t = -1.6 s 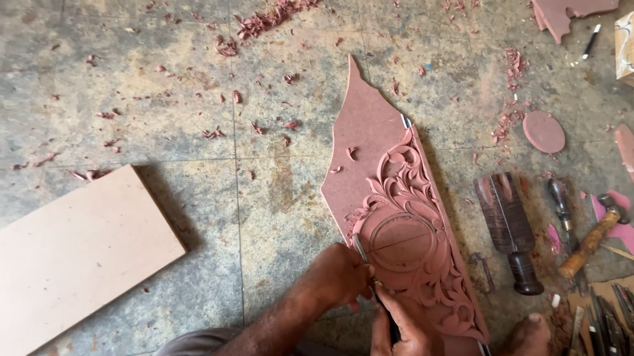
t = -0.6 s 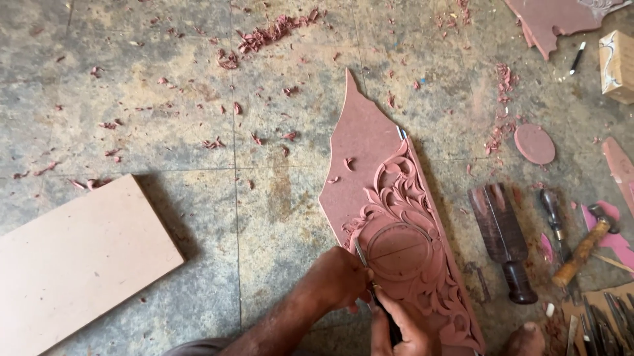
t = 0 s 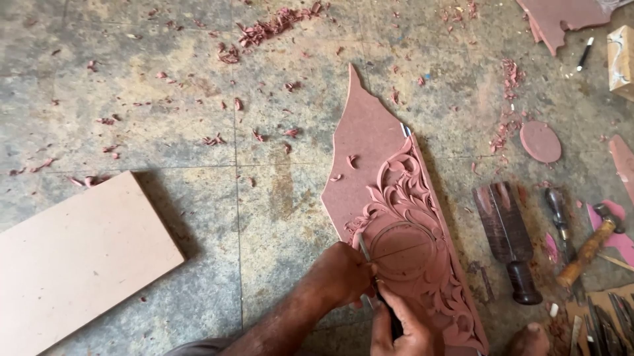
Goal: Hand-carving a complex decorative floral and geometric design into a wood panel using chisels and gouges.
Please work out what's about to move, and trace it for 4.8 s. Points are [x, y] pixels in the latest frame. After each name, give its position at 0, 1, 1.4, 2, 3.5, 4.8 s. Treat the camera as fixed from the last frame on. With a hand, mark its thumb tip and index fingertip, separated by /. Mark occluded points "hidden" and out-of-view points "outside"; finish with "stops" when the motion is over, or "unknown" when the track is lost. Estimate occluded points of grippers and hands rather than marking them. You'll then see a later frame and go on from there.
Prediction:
black-handled carving chisel with brass ferrule: [376, 283] [455, 251] [408, 282] [389, 282] [397, 279] [428, 255]
left hand: [377, 266]/[372, 289] [357, 189]/[342, 197] [377, 240]/[364, 266] [385, 253]/[380, 276] [378, 237]/[370, 259] [364, 280]/[354, 213]
right hand: [381, 307]/[380, 284] [457, 276]/[462, 248] [414, 306]/[414, 282] [392, 314]/[394, 285] [399, 298]/[402, 275] [418, 269]/[440, 248]

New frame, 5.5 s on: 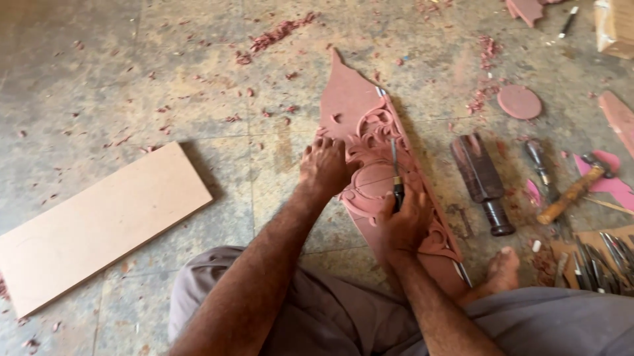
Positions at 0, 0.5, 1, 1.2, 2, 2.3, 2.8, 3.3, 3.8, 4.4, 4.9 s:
black-handled carving chisel with brass ferrule: [397, 179] [402, 180] [401, 182] [398, 183] [359, 193] [358, 189] [359, 188] [361, 193] [353, 193] stops
left hand: [363, 166]/[340, 153] [403, 174]/[379, 133] [385, 158]/[362, 121] [354, 136]/[332, 108] [349, 166]/[346, 181] [354, 175]/[350, 184] [356, 174]/[352, 181] [357, 173]/[350, 183] [348, 180]/[349, 186] [356, 178]/[353, 190] [353, 179]/[351, 191]
right hand: [391, 193]/[406, 184] [396, 193]/[411, 176] [394, 196]/[408, 182] [391, 194]/[397, 190] [359, 205]/[363, 192] [358, 209]/[363, 195] [357, 201]/[362, 187] [360, 206]/[362, 192] [353, 204]/[357, 187] stops

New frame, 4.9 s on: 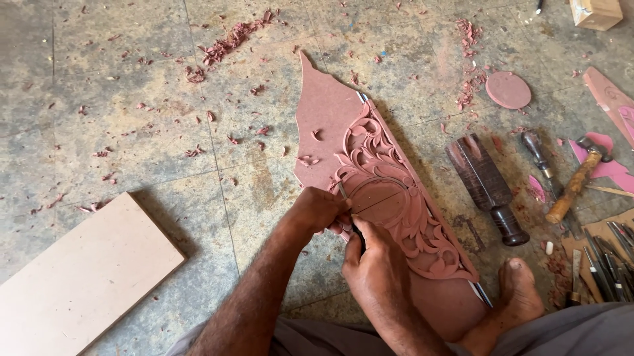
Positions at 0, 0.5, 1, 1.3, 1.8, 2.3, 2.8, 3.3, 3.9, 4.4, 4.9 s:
black-handled carving chisel with brass ferrule: [351, 217] [351, 224] [354, 217] [367, 217] [393, 206] [390, 206] [386, 195] [395, 205] [393, 199] stops
left hand: [348, 202]/[348, 216] [349, 206]/[347, 223] [353, 202]/[351, 217] [348, 187]/[337, 203] [333, 179]/[322, 184] [383, 164]/[366, 122] [486, 279]/[501, 218] [322, 144]/[277, 105] [424, 208]/[416, 152] [502, 345]/[473, 283] unknown
right hand: [356, 238]/[357, 220] [358, 240]/[357, 222] [359, 238]/[360, 222] [370, 239]/[373, 217] [391, 222]/[397, 205] [386, 224]/[393, 204] [387, 234]/[368, 215] [393, 227]/[400, 205] [388, 230]/[404, 206] [385, 225]/[394, 200] [386, 226]/[395, 201]

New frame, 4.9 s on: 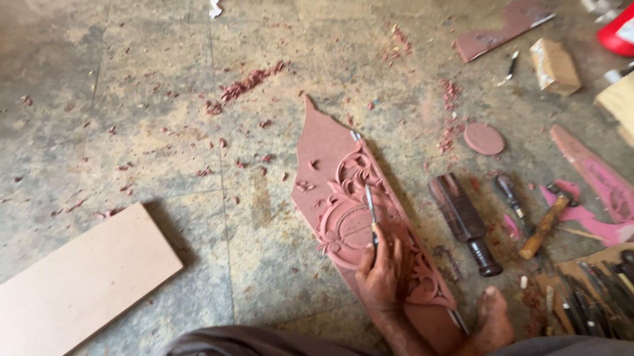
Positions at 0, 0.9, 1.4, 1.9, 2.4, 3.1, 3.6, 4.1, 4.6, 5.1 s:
black-handled carving chisel with brass ferrule: [373, 222] [371, 223] [372, 230] [372, 238] [346, 246] [348, 241] [349, 242] [347, 248] stops
right hand: [370, 247]/[378, 224] [369, 246]/[378, 226] [370, 248]/[378, 229] [377, 258]/[382, 237] [353, 264]/[356, 246] stops

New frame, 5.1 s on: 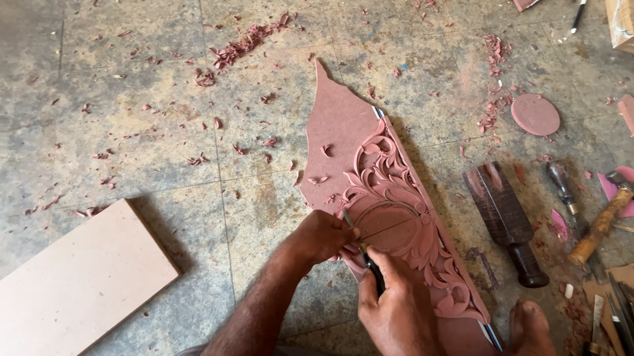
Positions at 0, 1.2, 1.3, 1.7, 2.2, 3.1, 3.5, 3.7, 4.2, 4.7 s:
black-handled carving chisel with brass ferrule: [363, 248] [371, 246] [370, 245] [366, 242] [369, 240] [383, 235] [364, 248] [356, 249] [355, 246] [356, 238]
left hand: [359, 233]/[356, 247] [369, 227]/[365, 243] [368, 229]/[364, 244] [365, 227]/[360, 243] [365, 222]/[364, 236] [362, 219]/[362, 232] [345, 215]/[348, 227] [354, 225]/[353, 235] [357, 224]/[355, 233] [361, 217]/[359, 229]
right hand: [369, 272]/[372, 248] [378, 270]/[380, 245] [378, 271]/[380, 245] [374, 268]/[375, 242] [374, 260]/[377, 236] [388, 255]/[387, 231] [361, 274]/[373, 244] [353, 273]/[364, 248] [352, 268]/[361, 248] [351, 259]/[363, 238]

